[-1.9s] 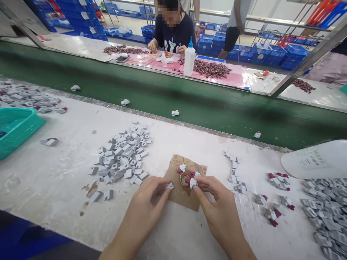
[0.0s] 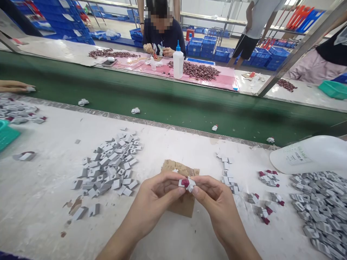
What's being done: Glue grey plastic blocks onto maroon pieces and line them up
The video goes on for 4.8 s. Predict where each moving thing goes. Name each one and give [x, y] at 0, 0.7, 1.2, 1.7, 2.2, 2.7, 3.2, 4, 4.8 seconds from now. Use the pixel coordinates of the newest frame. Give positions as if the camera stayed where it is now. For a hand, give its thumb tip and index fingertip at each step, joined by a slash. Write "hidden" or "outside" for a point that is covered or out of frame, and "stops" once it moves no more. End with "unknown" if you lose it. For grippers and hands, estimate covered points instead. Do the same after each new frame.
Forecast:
maroon and grey piece: [189, 184] [188, 117] [99, 103] stops
maroon and grey piece: [215, 128] [203, 123] [208, 155] [207, 177] [205, 204] [182, 192] [170, 190] [182, 183] [190, 116]
grey plastic block: hidden hidden hidden hidden hidden [163, 193] [160, 193] [182, 179] hidden
maroon and grey piece: [271, 140] [271, 140] [271, 140] [271, 140] [271, 140] [271, 140] [271, 140] [271, 140] [200, 125]
left hand: [186, 186]/[189, 182] [188, 124]/[187, 123] [183, 131]/[181, 125] [130, 152]/[128, 152] [130, 152]/[129, 153] [159, 195]/[161, 198] [164, 193]/[167, 193] [188, 180]/[191, 178] [194, 118]/[191, 117]
right hand: [192, 186]/[188, 181] [202, 126]/[202, 120] [209, 161]/[206, 159] unknown

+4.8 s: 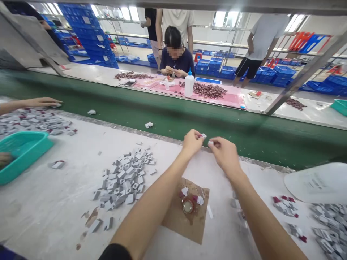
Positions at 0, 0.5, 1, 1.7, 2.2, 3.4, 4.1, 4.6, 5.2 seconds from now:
maroon and grey piece: [203, 136] [145, 133] stops
maroon and grey piece: [211, 144] hidden hidden [194, 209] [199, 207] [250, 195] [211, 139] [198, 142] [198, 142]
grey plastic block: hidden hidden [167, 182] [172, 210] [177, 204] [208, 189] hidden hidden hidden
maroon and grey piece: hidden hidden hidden hidden hidden [281, 158] [242, 164] [216, 221] [217, 224]
left hand: [205, 136]/[201, 134] [183, 162]/[185, 157] [166, 183]/[169, 181] [169, 213]/[177, 201] [179, 205]/[180, 203] [211, 192]/[214, 188] [210, 141]/[205, 137] [145, 170]/[146, 165] [162, 176]/[161, 175]

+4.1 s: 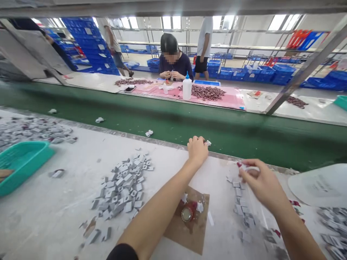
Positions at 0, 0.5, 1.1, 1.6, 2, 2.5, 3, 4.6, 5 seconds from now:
maroon and grey piece: [208, 143] [133, 135] stops
maroon and grey piece: [241, 167] [215, 229] [216, 232] [210, 230] [189, 218] [198, 210] [202, 208] [195, 146] [195, 146]
grey plastic block: hidden hidden [160, 181] [172, 223] [173, 221] [180, 206] [193, 204] hidden hidden
maroon and grey piece: hidden hidden hidden hidden hidden hidden hidden [227, 206] [222, 216]
left hand: [208, 144]/[204, 140] [143, 177]/[143, 171] [159, 183]/[158, 181] [172, 226]/[174, 222] [172, 225]/[176, 219] [184, 211]/[185, 203] [197, 208]/[200, 204] [159, 190]/[161, 185] [140, 214]/[141, 207]
right hand: [238, 167]/[239, 165] [224, 242]/[214, 234] [222, 239]/[216, 230] [222, 237]/[212, 235] [198, 220]/[187, 215] [205, 210]/[198, 205] [207, 208]/[202, 204] [225, 203]/[222, 201] unknown

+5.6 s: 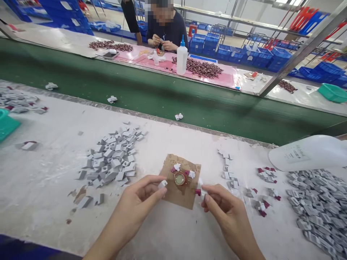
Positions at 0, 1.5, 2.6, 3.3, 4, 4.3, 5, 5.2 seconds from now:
maroon and grey piece: [201, 193] [206, 172] [205, 117] [152, 96] stops
grey plastic block: [163, 184] [186, 181] hidden hidden hidden hidden hidden hidden
maroon and grey piece: hidden hidden [261, 170] [230, 174] [184, 180] [182, 181] [200, 174] [200, 176]
grey plastic block: hidden hidden hidden [127, 170] [165, 184] [164, 183] [188, 173] [190, 173]
left hand: [167, 187]/[164, 182] [190, 183]/[198, 180] [203, 120]/[199, 117] [125, 171]/[127, 169] [161, 190]/[173, 179] [163, 187]/[164, 185] [191, 176]/[193, 173] [192, 175]/[196, 174]
right hand: [205, 193]/[200, 189] [196, 184]/[190, 181] [259, 173]/[258, 173] unknown

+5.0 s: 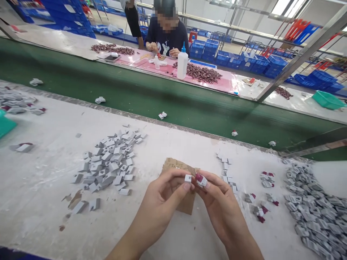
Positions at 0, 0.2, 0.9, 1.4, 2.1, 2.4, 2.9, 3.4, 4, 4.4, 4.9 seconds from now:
maroon and grey piece: [201, 180] [201, 181] [204, 176] [206, 121] [207, 125] stops
grey plastic block: [188, 178] [190, 178] [196, 174] hidden hidden hidden hidden hidden hidden hidden hidden
maroon and grey piece: [234, 134] [234, 134] [234, 134] [219, 125] [229, 198] [217, 199] [211, 202] [184, 186] [202, 174] [200, 178] [188, 165]
grey plastic block: hidden hidden hidden hidden hidden hidden hidden [163, 177] [190, 172] [192, 177] [182, 164]
left hand: [191, 181]/[193, 178] [192, 181]/[196, 179] [198, 175]/[202, 173] [209, 122]/[205, 121] [192, 141]/[191, 136] [136, 177]/[131, 169] [126, 179]/[127, 180] [165, 180]/[163, 176] [196, 174]/[197, 171] [197, 178]/[200, 174] [186, 165]/[192, 164]
right hand: [203, 180]/[197, 175] [203, 182]/[198, 176] [204, 177]/[197, 173] [213, 123]/[215, 122] [227, 204]/[220, 199] [218, 205]/[213, 204] [216, 208]/[211, 206] [190, 189]/[180, 187] [205, 178]/[200, 171] [202, 180]/[197, 173] [188, 165]/[183, 165]

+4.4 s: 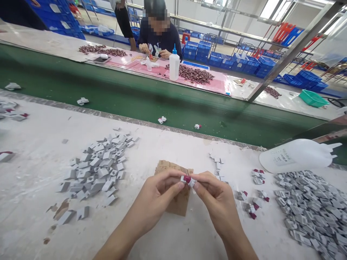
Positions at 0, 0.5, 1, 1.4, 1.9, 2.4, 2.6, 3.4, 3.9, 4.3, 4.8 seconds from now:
maroon and grey piece: [162, 120] [162, 120] [162, 120] [183, 144] [209, 173] hidden hidden hidden hidden hidden hidden
maroon and grey piece: [189, 181] [170, 165] [162, 110] [105, 105] stops
grey plastic block: [183, 179] [173, 167] hidden hidden hidden hidden hidden hidden hidden hidden hidden
maroon and grey piece: [197, 126] [197, 126] [181, 121] [220, 165] [220, 187] [216, 209] [196, 199] [172, 190] [183, 180] [181, 182] [193, 179]
grey plastic block: hidden hidden hidden hidden hidden hidden [103, 187] [141, 197] [165, 183] [174, 180] [187, 179]
left hand: [188, 181]/[191, 176] [177, 167]/[183, 166] [170, 115]/[167, 115] [147, 113]/[147, 111] [209, 175]/[209, 175] [110, 190]/[102, 185] [105, 191]/[103, 187] [141, 200]/[147, 197] [166, 187]/[168, 182] [177, 182]/[180, 178] [193, 179]/[197, 176]
right hand: [193, 182]/[188, 175] [179, 168]/[174, 167] [175, 117]/[177, 115] [218, 167]/[217, 167] [222, 187]/[221, 188] [216, 207]/[212, 202] [200, 199]/[197, 192] [181, 190]/[173, 189] [187, 182]/[184, 178] [186, 182]/[182, 179] [198, 178]/[193, 175]

